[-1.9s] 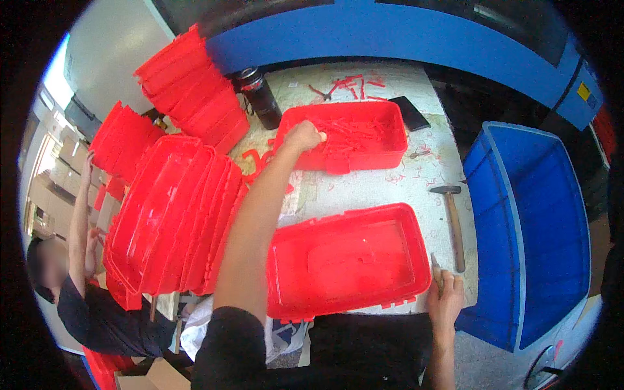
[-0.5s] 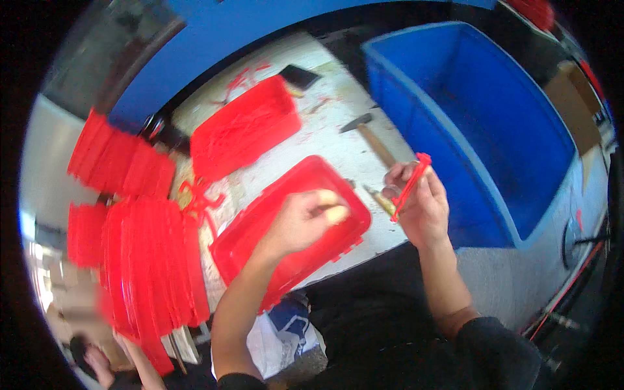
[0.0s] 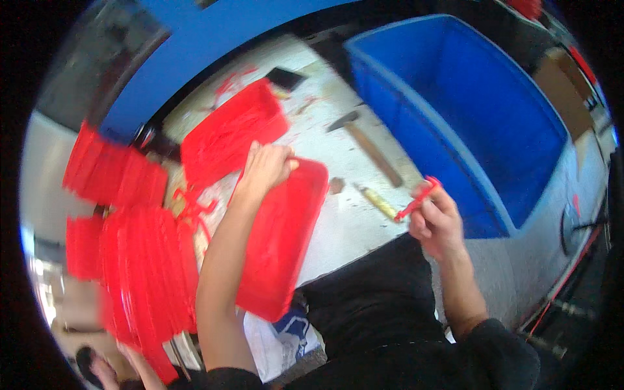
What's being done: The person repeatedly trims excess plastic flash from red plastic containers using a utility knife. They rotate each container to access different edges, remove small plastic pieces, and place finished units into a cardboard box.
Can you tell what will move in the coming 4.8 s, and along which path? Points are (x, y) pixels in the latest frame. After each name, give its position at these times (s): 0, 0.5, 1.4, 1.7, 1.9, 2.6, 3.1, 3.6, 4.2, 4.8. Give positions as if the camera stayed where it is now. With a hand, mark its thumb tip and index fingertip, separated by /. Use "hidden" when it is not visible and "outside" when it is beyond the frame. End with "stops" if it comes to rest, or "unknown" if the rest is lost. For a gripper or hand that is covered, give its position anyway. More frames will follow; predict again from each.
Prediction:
red plastic toolbox lid: (279, 237) (326, 246) (334, 257) (337, 258) (339, 258) (340, 257) (342, 257) stops
thin red plastic strip: (417, 200) (368, 180) (296, 197) (295, 200) (293, 202) (298, 198) (299, 196) hidden hidden hidden
left hand: (295, 165)/(287, 160) (256, 199)/(252, 193) (278, 213)/(286, 193) (288, 215)/(288, 201) (291, 211)/(288, 200) (296, 205)/(289, 196) (295, 202)/(287, 199) (291, 202)/(283, 200) (289, 196)/(284, 194) (291, 196)/(286, 192)
right hand: (428, 202)/(413, 195) (373, 181)/(361, 173) (306, 200)/(303, 191) (294, 205)/(299, 196) (294, 203)/(304, 198) (304, 196)/(307, 193) (302, 196)/(312, 192) (303, 193)/(309, 193) (303, 189)/(312, 190) (301, 190)/(314, 192)

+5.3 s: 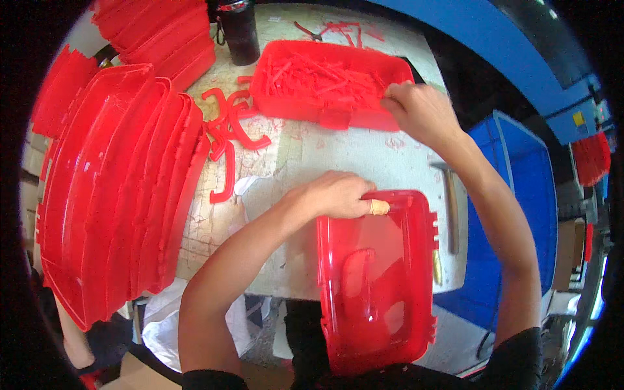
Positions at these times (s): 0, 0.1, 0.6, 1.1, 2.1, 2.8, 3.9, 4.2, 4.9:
red plastic toolbox lid: (376, 281) (377, 281) (380, 264) (417, 265) (361, 241) (361, 268) (366, 279) stops
thin red plastic strip: hidden hidden (362, 43) (460, 203) (449, 292) (381, 183) (368, 193) hidden hidden
left hand: (381, 214)/(366, 198) (380, 208)/(364, 199) (367, 193)/(349, 187) (428, 232)/(445, 192) (407, 171)/(398, 159) (364, 187)/(366, 160) (364, 198)/(354, 191) (365, 199)/(353, 190) (363, 194)/(352, 187)
right hand: (388, 107)/(392, 102) (362, 84)/(362, 79) (360, 60)/(361, 64) (448, 219)/(430, 222) (450, 298)/(441, 300) (392, 188)/(403, 190) (387, 199)/(392, 204) (390, 196)/(396, 199) (390, 193)/(394, 196)

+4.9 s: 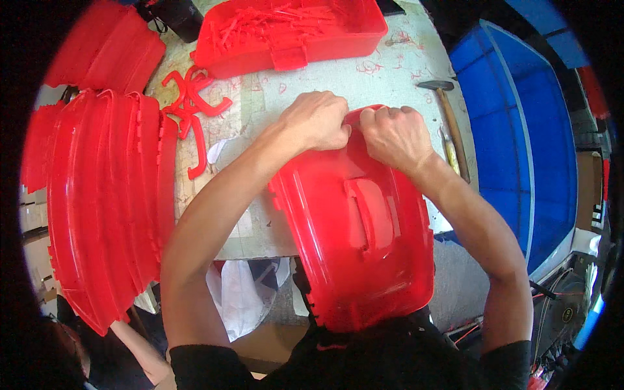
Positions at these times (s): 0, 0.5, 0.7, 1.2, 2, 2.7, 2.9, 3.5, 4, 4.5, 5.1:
red plastic toolbox lid: (356, 222) (359, 222) (359, 220) (359, 221) (357, 218) (323, 191) (321, 193) (350, 202) stops
yellow-handled trimming knife: (449, 151) (449, 151) (449, 151) (449, 151) (449, 151) (441, 139) (444, 154) (430, 198) (429, 201) (426, 196) (416, 255)
thin red plastic strip: hidden hidden hidden hidden hidden (393, 217) (393, 207) (405, 213) (403, 210) (403, 210) (400, 202)
left hand: (340, 130)/(328, 126) (346, 135)/(329, 127) (343, 132)/(328, 126) (340, 129)/(327, 123) (343, 131)/(340, 124) (240, 155)/(240, 129) (220, 169)/(211, 150) (401, 161)/(382, 143) (397, 155)/(376, 139) (397, 153)/(376, 137) (396, 147)/(374, 130)
right hand: (371, 123)/(378, 126) (368, 130)/(381, 135) (369, 129)/(377, 135) (371, 124)/(377, 128) (373, 126)/(378, 128) (449, 159)/(452, 149) (452, 162)/(456, 154) (438, 195)/(425, 212) (434, 200)/(420, 213) (433, 195)/(419, 207) (421, 262)/(417, 266)

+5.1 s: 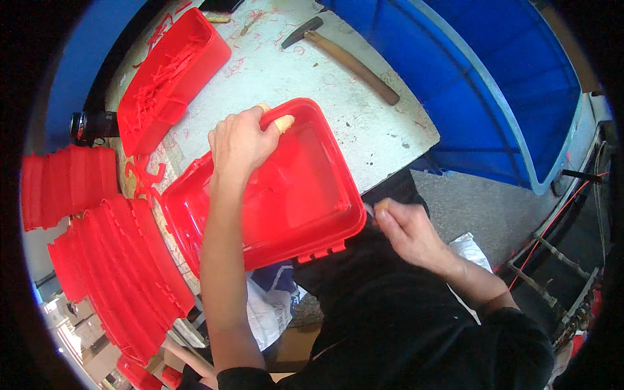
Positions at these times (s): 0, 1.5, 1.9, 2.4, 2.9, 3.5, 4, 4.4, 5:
yellow-handled trimming knife: (373, 214) (355, 130) (376, 166) (392, 190) (432, 153) (328, 107) (345, 123) (363, 160) (325, 113)
thin red plastic strip: (331, 166) (348, 144) (344, 143) (337, 145) (328, 148) (337, 148) (340, 143) (337, 139) (335, 144)
left hand: (287, 119)/(266, 116) (285, 110)/(266, 119) (283, 111)/(263, 119) (270, 116)/(257, 119) (277, 119)/(253, 127) (279, 119)/(262, 129) (282, 115)/(261, 125) (278, 114)/(258, 123) (278, 117)/(258, 125)
right hand: (378, 220)/(379, 225) (361, 127)/(384, 135) (386, 165)/(406, 169) (379, 197)/(399, 169) (425, 161)/(430, 154) (342, 104)/(351, 107) (359, 121)/(367, 124) (379, 157)/(390, 162) (327, 120)/(338, 111)

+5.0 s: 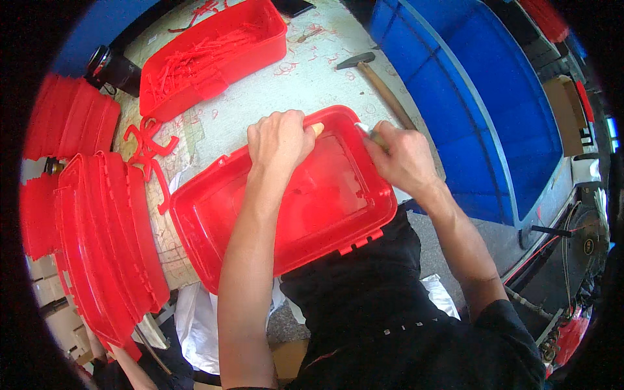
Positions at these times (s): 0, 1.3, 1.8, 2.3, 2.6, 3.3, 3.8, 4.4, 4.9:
red plastic toolbox lid: (286, 198) (292, 196) (296, 196) (273, 193) (290, 196) (297, 197) (301, 199) (302, 203) (301, 207)
yellow-handled trimming knife: (373, 136) (412, 162) (402, 177) (418, 192) (396, 183) (387, 159) (378, 155) (403, 203) (394, 146)
thin red plastic strip: (363, 166) (357, 176) (349, 189) hidden hidden hidden hidden hidden hidden
thin red plastic strip: hidden hidden hidden (355, 221) (335, 136) (362, 167) (365, 167) (367, 167) (375, 164)
left hand: (319, 128)/(294, 130) (315, 132)/(289, 134) (310, 136)/(287, 131) (197, 198)/(192, 181) (295, 304)/(324, 319) (318, 133)/(306, 114) (321, 135)/(307, 118) stops
right hand: (366, 143)/(375, 138) (410, 169)/(409, 167) (399, 184)/(402, 174) (412, 205)/(413, 186) (397, 188)/(390, 182) (394, 157)/(387, 175) (380, 147)/(377, 170) (408, 199)/(407, 215) (404, 147)/(404, 151)

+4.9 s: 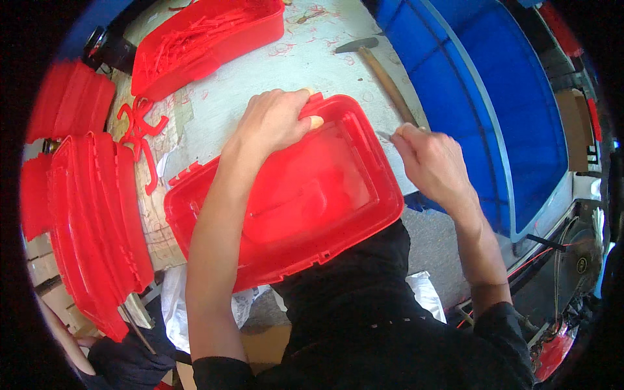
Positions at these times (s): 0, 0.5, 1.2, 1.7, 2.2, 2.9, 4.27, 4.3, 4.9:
red plastic toolbox lid: (287, 195) (289, 197) (290, 196) (289, 199) (289, 197) (289, 198) (239, 169) stops
yellow-handled trimming knife: (390, 138) (402, 150) (413, 177) (417, 204) (442, 120) (404, 191) (397, 123) stops
red C-shaped plastic handle: (151, 167) (151, 167) (151, 167) (151, 167) (151, 167) (151, 167) (151, 167) (151, 167) (160, 155)
left hand: (317, 121)/(304, 103) (320, 118)/(310, 98) (319, 123)/(309, 106) (321, 124)/(307, 108) (312, 122)/(301, 106) (312, 125)/(297, 101) (371, 251)/(391, 221) (379, 261)/(399, 232) (170, 168)/(155, 170)
right hand: (400, 141)/(401, 145) (406, 151)/(411, 157) (419, 179)/(426, 185) (417, 185)/(431, 191) (421, 120)/(432, 127) (391, 194)/(411, 197) (418, 147)/(394, 128) (405, 148)/(388, 133) (394, 173)/(391, 158)

